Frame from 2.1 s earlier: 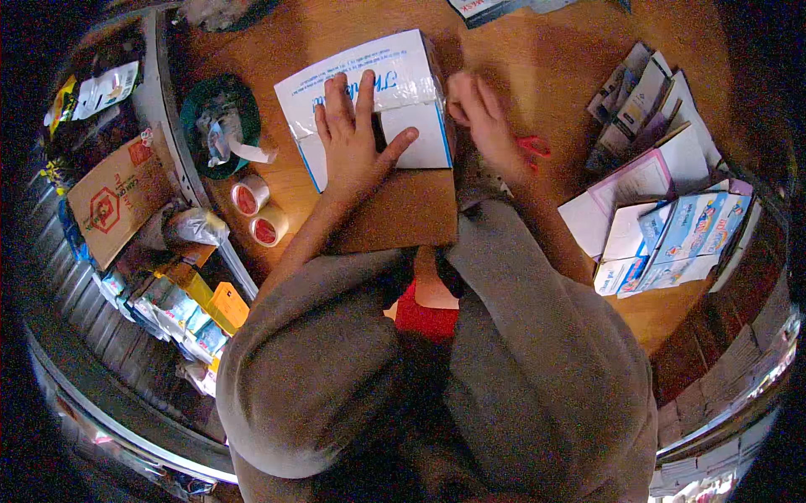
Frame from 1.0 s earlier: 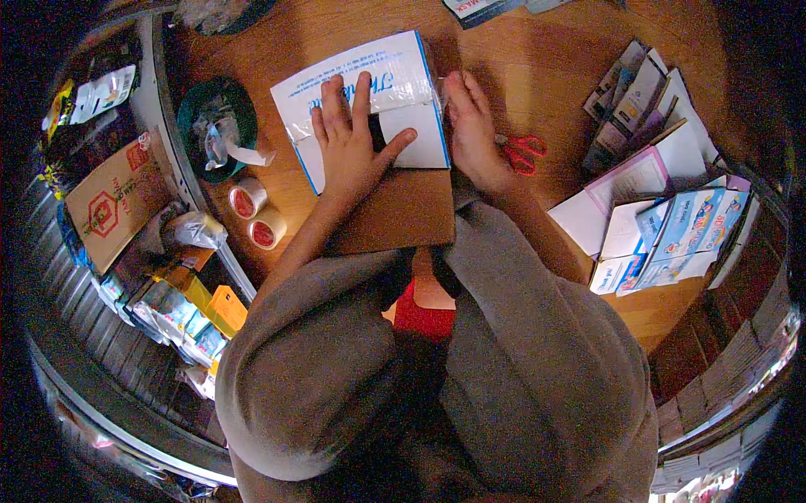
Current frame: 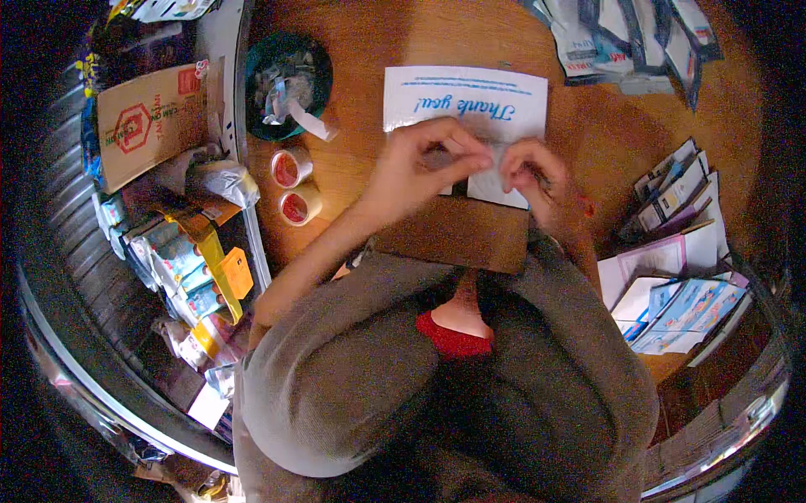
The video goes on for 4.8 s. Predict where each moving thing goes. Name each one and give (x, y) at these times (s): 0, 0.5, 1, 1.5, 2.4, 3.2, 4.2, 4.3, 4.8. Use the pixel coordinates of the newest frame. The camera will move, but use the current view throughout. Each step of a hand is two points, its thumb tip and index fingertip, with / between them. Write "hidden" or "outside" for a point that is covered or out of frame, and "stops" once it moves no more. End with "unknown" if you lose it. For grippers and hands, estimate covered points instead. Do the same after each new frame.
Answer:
strip of clear tape: (495, 157) (285, 78) (289, 89) hidden hidden hidden hidden hidden hidden
left hand: (475, 159)/(477, 146) (303, 88)/(301, 84) (304, 90)/(302, 81) (396, 138)/(411, 114) (547, 157)/(534, 134) (531, 142)/(522, 135) (538, 139)/(514, 137) (537, 142)/(514, 137) (537, 154)/(511, 140)
right hand: (516, 165)/(507, 173) (574, 145)/(566, 145) (587, 144)/(581, 143) (564, 146)/(565, 135) (553, 153)/(550, 142) (525, 157)/(525, 145) (556, 138)/(529, 140) (560, 139)/(528, 140) (555, 141)/(529, 149)

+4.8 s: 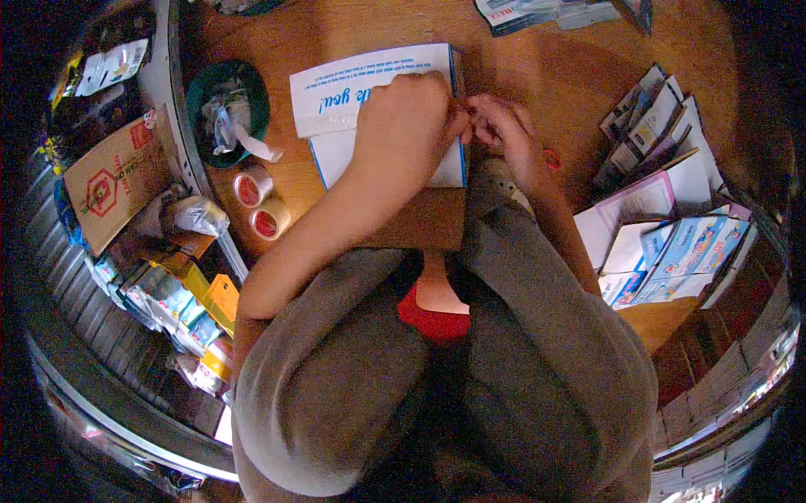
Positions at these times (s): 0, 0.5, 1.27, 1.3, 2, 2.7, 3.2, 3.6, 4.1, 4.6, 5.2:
white and blue "Thank you" cardboard box: (384, 133) (375, 145) (330, 161) (326, 162) (338, 156) (382, 123) (381, 124) (382, 123) (378, 127) (321, 128) (304, 139)
left hand: (461, 117)/(430, 110) (428, 137)/(408, 134) (327, 180)/(330, 174) (327, 180)/(330, 173) (283, 153)/(291, 150) (299, 140)/(309, 135) (304, 146)/(311, 146) (328, 174)/(323, 160) (317, 162)/(313, 161) (285, 149)/(269, 148) (328, 176)/(310, 165)
right hand: (483, 98)/(461, 113) (462, 109)/(443, 139) (330, 161)/(350, 185) (328, 160)/(348, 185) (355, 130)/(376, 164) (472, 89)/(484, 106) (472, 79)/(480, 99) (493, 81)/(490, 95) (462, 153)/(465, 139) (374, 174)/(393, 169) (355, 177)/(360, 169)

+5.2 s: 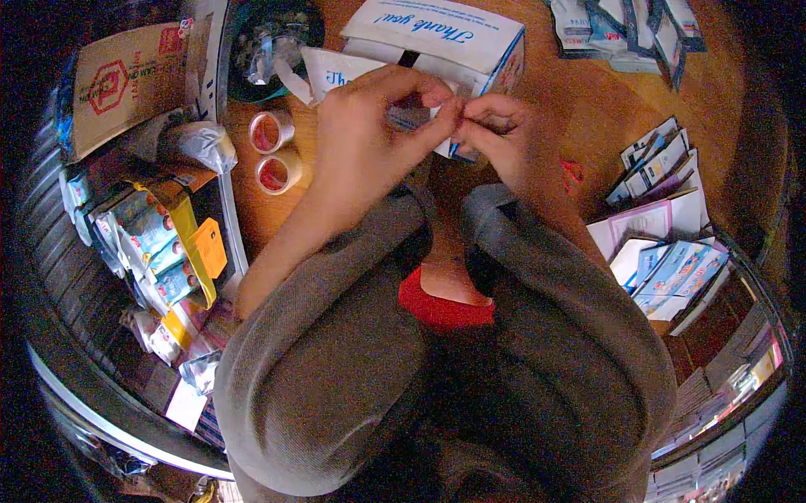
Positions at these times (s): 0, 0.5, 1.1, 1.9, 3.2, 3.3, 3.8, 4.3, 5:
white and blue "Thank you" cardboard box: (416, 73) (430, 75) (448, 118) (468, 104) (466, 108) (462, 112) (467, 103) (472, 104) hidden
bunch of blue face mask packets: hidden hidden hidden (460, 93) (445, 117) (522, 79) (656, 15) (679, 40) (679, 40)
left hand: (451, 110)/(432, 95) (387, 82)/(380, 56) (415, 142)/(433, 114) (381, 136)/(371, 93) (361, 127)/(345, 111) (361, 130)/(344, 113) (353, 134)/(345, 88) (404, 176)/(428, 143) unknown
right hand: (451, 128)/(451, 124) (455, 143)/(462, 134) (457, 151)/(450, 125) (485, 138)/(492, 98) (507, 125)/(498, 80) (572, 109)/(591, 70) (634, 19)/(666, 2) (645, 171)/(647, 142) unknown

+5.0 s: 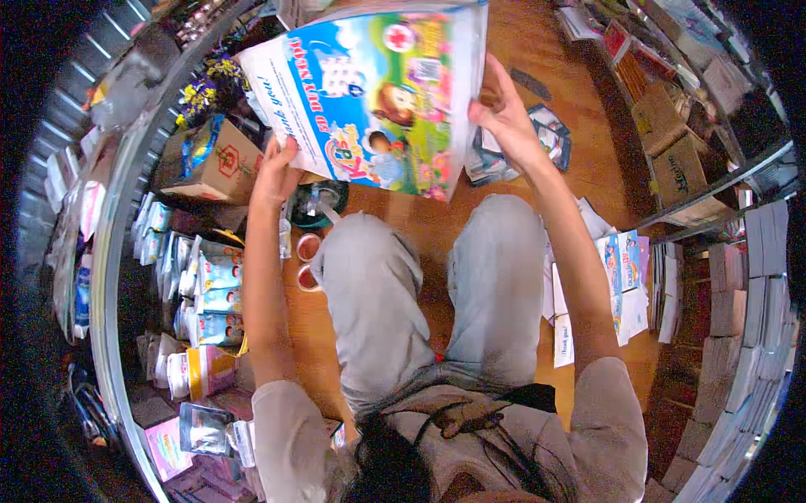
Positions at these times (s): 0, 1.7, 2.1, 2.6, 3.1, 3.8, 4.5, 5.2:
white and blue "Thank you" cardboard box: (371, 101) (340, 154) (353, 179) (386, 208) stops
red-handled scissors: hidden hidden hidden (592, 242) (548, 268) (553, 269) (553, 266) (544, 264)
left hand: (295, 137)/(300, 119) (250, 155)/(254, 164) (288, 168)/(281, 184) (323, 180)/(319, 175) (329, 177)/(316, 172) (333, 175)/(323, 174) stops
right hand: (465, 112)/(484, 63) (490, 250)/(494, 251) (497, 258)/(499, 251) (620, 278)/(573, 254) (583, 293)/(551, 291) (576, 292)/(555, 289) (571, 289)/(558, 285) (547, 293)/(546, 280)

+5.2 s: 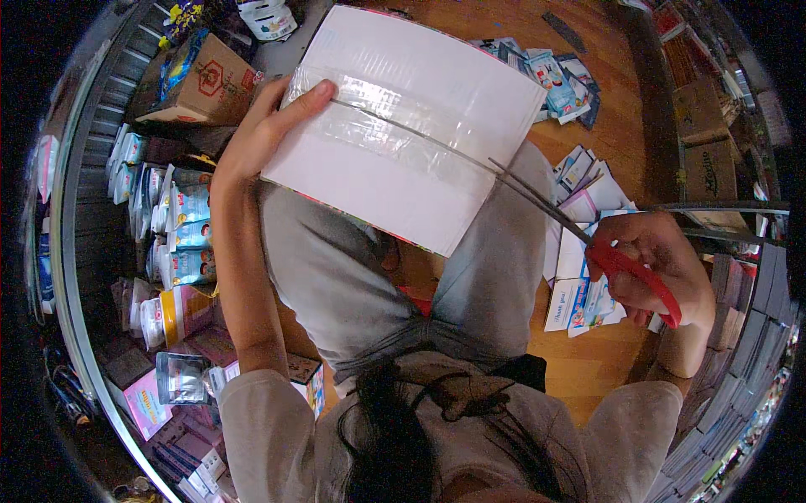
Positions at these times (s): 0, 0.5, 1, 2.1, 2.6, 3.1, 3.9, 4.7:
white and blue "Thank you" cardboard box: (403, 130) (404, 127) (403, 125) (396, 123) (391, 129) stops
red-handled scissors: (594, 245) (583, 230) (575, 215) (554, 208) (552, 220) (564, 231) (585, 236) (572, 222)
left hand: (329, 84)/(319, 87) (333, 78)/(324, 88) (328, 75)/(314, 82) (334, 78)/(334, 82) (332, 90)/(334, 81) (332, 92)/(332, 77) (333, 101)/(328, 78) (333, 101)/(327, 78)
right hand: (598, 287)/(596, 267) (596, 278)/(581, 240) (589, 263)/(566, 226) (566, 248)/(550, 215) (554, 255)/(547, 227) (566, 273)/(559, 241) (594, 282)/(590, 258) (572, 260)/(570, 236)

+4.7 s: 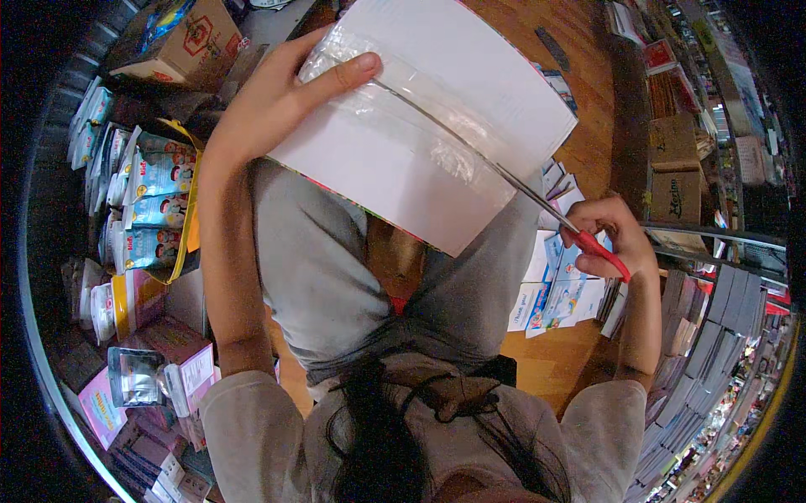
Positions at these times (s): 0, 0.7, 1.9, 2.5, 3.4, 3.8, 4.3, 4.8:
white and blue "Thank you" cardboard box: (423, 116) (419, 112) (418, 112) (418, 112) (417, 111) (418, 110) (410, 107) (405, 108)
red-handled scissors: (576, 233) (545, 211) (557, 230) (568, 226) (530, 197) (526, 194) (508, 172) (512, 172)
left hand: (385, 72)/(359, 49) (382, 59)/(356, 49) (376, 67)/(356, 52) (380, 70)/(358, 50) (376, 62)/(359, 50) (375, 65)/(356, 46) (351, 43)/(355, 25) (325, 26)/(357, 23)
right hand: (574, 267)/(572, 245) (545, 243)/(540, 221) (551, 264)/(550, 234) (560, 264)/(566, 240) (523, 233)/(548, 217) (521, 234)/(543, 217) (507, 210)/(520, 196) (505, 222)/(514, 203)

